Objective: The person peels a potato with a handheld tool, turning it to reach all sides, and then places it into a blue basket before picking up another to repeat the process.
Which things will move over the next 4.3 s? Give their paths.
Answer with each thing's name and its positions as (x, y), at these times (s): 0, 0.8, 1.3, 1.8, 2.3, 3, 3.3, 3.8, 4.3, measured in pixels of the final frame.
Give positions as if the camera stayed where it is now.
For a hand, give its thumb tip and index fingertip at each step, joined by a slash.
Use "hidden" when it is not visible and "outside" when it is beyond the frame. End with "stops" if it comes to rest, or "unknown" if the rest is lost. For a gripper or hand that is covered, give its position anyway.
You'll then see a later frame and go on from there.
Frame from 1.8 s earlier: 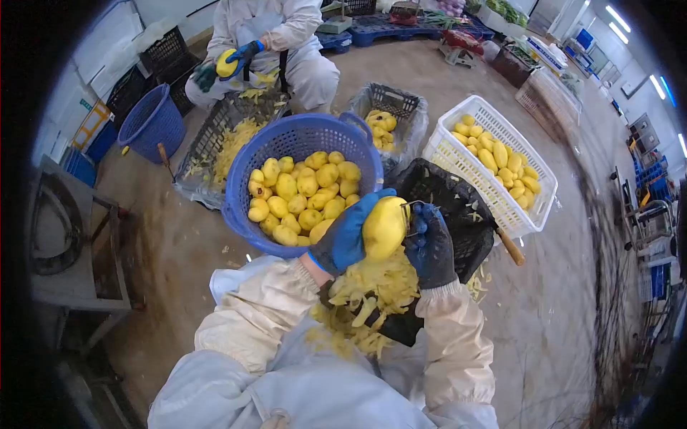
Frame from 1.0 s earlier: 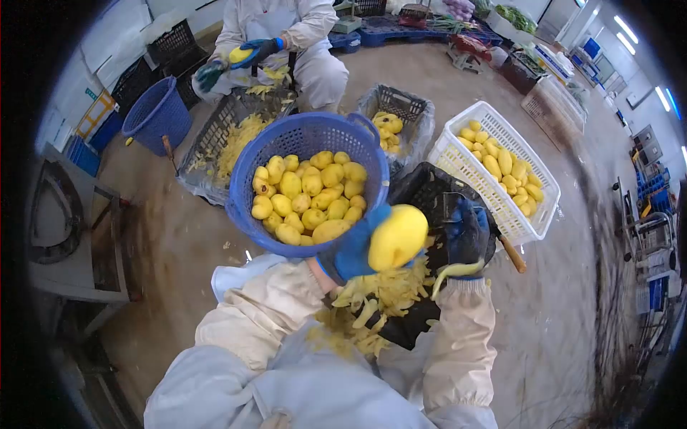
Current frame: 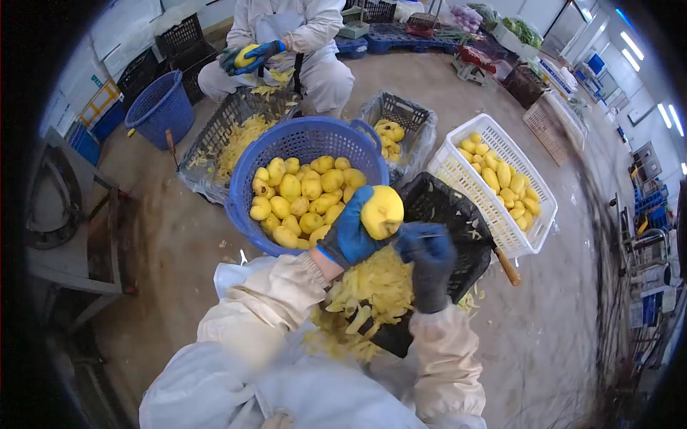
large yellow potato: (382, 211) (387, 218) (387, 226) (379, 210) (381, 214) (380, 219) (380, 216) (377, 217) (388, 239)
metal peeler: (416, 235) (435, 219) (455, 214) (405, 233) (391, 235) (446, 212) (444, 221) (457, 208) (440, 214)
left hand: (368, 190)/(390, 194) (373, 196)/(392, 197) (379, 202)/(400, 205) (365, 189)/(389, 192) (370, 196)/(390, 197) (367, 199)/(387, 203) (367, 195)/(392, 201) (365, 195)/(394, 202) (380, 214)/(404, 223)
right hand: (411, 233)/(413, 229) (430, 221)/(433, 221) (465, 216)/(462, 217) (408, 234)/(409, 231) (405, 237)/(407, 232) (446, 220)/(448, 217) (437, 225)/(440, 220) (446, 222)/(449, 218) (453, 217)/(450, 216)

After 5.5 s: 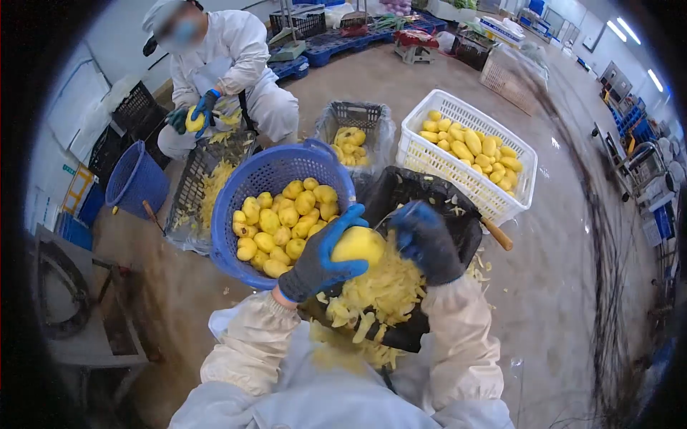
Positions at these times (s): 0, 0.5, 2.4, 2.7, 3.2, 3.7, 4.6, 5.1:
metal peeler: (391, 219) (401, 209) (409, 208) (382, 224) (410, 208) (404, 212) (353, 241) (376, 224)
left hand: (368, 267)/(359, 209) (349, 243)/(355, 212) (377, 266)/(368, 207) (376, 268)/(369, 208) (374, 272)/(371, 216) (355, 230)/(371, 225) (328, 215)/(351, 215) (337, 222)/(361, 209)
right hand: (404, 214)/(396, 223) (420, 202)/(414, 208) (419, 207)/(420, 203) (413, 212)/(401, 216) (414, 204)/(416, 204) (411, 204)/(409, 207) (366, 241)/(369, 237) (397, 214)/(388, 220)

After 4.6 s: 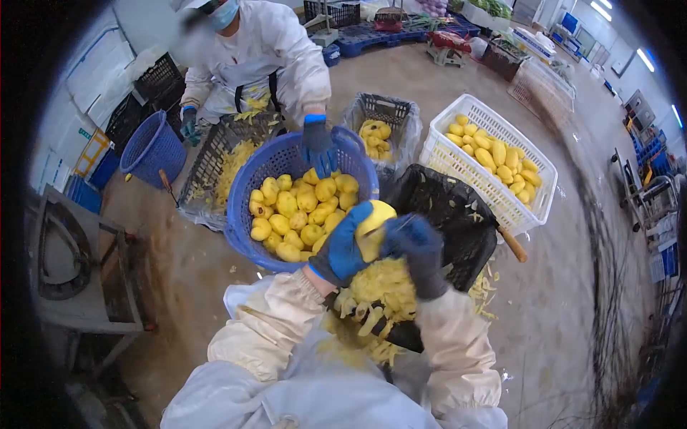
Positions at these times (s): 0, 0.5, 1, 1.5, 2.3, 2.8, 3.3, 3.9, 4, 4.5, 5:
large yellow potato: (375, 228) (383, 232) (374, 223) (362, 218) (375, 237) (374, 236) (474, 179) hidden hidden hidden hidden
metal peeler: (378, 232) (404, 218) (431, 205) (393, 229) (441, 205) (448, 204) (459, 210) (451, 214) (441, 213) (445, 211) (421, 221)
long yellow potato: (326, 244) (326, 244) (326, 244) (326, 244) (326, 244) (326, 244) (326, 244) (326, 244) (326, 244) (320, 246) (353, 210)
left hand: (354, 203)/(377, 207) (367, 211)/(389, 201) (353, 197)/(386, 199) (345, 196)/(370, 199) (367, 212)/(394, 213) (357, 206)/(395, 214) (415, 194)/(441, 189) (308, 201)/(305, 192) (322, 226)/(318, 215) (332, 247)/(330, 235) (343, 193)/(356, 197)
right hand: (391, 234)/(394, 230) (426, 211)/(415, 215) (449, 204)/(442, 203) (398, 230)/(400, 225) (442, 207)/(441, 206) (446, 213)/(450, 201) (462, 225)/(465, 205) (464, 210)/(458, 208) (459, 209)/(452, 207) (462, 203)/(452, 207) (432, 213)/(428, 219)

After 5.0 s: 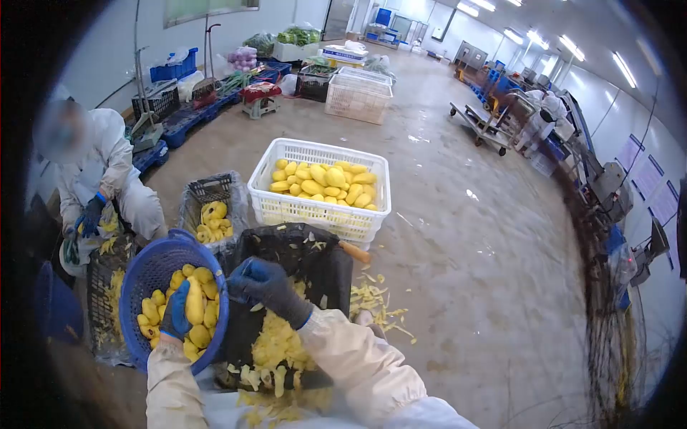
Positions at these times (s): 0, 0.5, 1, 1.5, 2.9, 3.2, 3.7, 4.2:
metal peeler: (232, 287) (239, 272) (249, 268) (239, 273) (209, 334) (244, 271) (240, 278) (220, 292)
long yellow potato: (194, 301) (221, 319) (228, 327) (230, 326) (202, 306) (219, 320) (213, 325) (212, 317)
left hand: (189, 289)/(201, 287) (204, 300)/(228, 296) (218, 311)/(245, 309) (210, 305)/(237, 299) (194, 298)/(211, 291) (213, 306)/(229, 297) (215, 314)/(224, 293) (202, 298)/(219, 291)
right hand: (235, 277)/(238, 282) (244, 264)/(244, 266) (256, 258)/(253, 263) (245, 266)/(245, 267) (211, 327)/(214, 324) (251, 258)/(250, 264) (247, 268)/(246, 273) (224, 289)/(226, 289)

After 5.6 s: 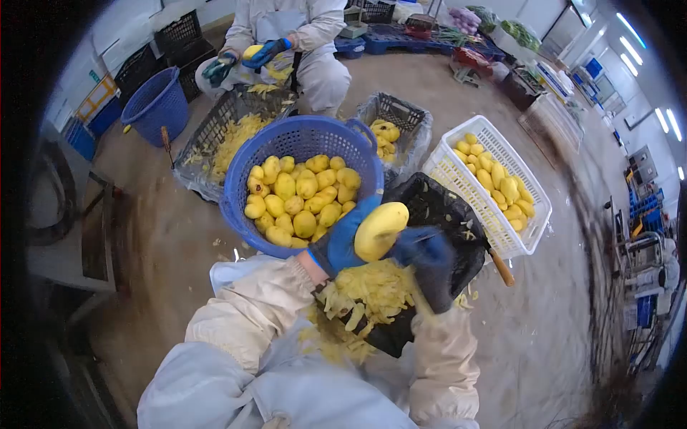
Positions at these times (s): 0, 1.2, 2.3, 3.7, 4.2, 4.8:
metal peeler: (396, 240) (412, 229) (440, 221) (421, 230) (384, 237) (407, 225)
long yellow potato: (381, 231) (381, 238) (387, 254) (380, 225) (371, 218) (365, 214)
left hand: (380, 212)/(400, 215) (379, 214)/(401, 215) (387, 229)/(407, 232) (380, 210)/(386, 197) (362, 195)/(371, 196) (358, 191)/(369, 192)
right hand: (402, 243)/(402, 239) (429, 226)/(426, 226) (449, 220)/(445, 221) (437, 225)/(433, 225) (390, 241)/(392, 237) (421, 227)/(419, 227)

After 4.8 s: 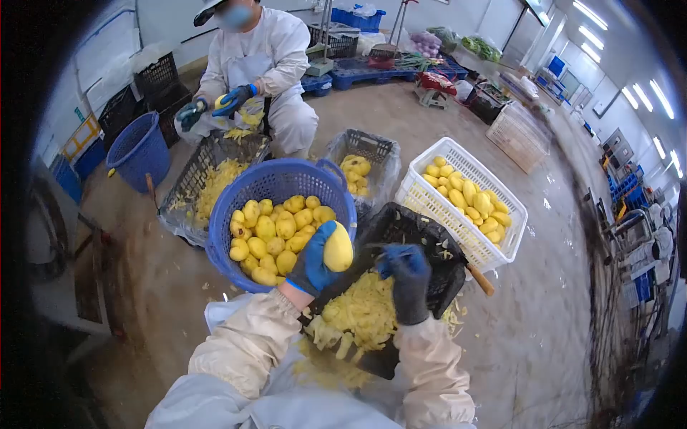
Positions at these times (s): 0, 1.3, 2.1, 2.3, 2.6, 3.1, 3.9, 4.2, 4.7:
metal peeler: (376, 253) (356, 260) (449, 251) (456, 250) (472, 241) (449, 240) (424, 240) (366, 254) (413, 245)
long yellow potato: (338, 248) (345, 253) (379, 259) (382, 274) (516, 174) hidden hidden hidden hidden
oval yellow potato: (263, 276) (263, 276) (263, 276) (263, 276) (263, 276) (263, 276) (289, 264) (354, 252) (356, 268)
left hand: (329, 227)/(340, 227) (337, 236)/(345, 234) (383, 261)/(374, 228) (386, 257)/(392, 244) (419, 168)/(441, 169) (281, 257)/(270, 244) (287, 258)/(296, 252) (342, 236)/(364, 230) (362, 263)/(374, 243)
right hand: (389, 253)/(387, 253) (380, 255)/(381, 255) (473, 248)/(466, 244) (476, 248)/(468, 244) (478, 246)/(479, 240) (456, 249)/(456, 237) (434, 240)/(432, 235) (382, 247)/(377, 248) (414, 240)/(412, 240)

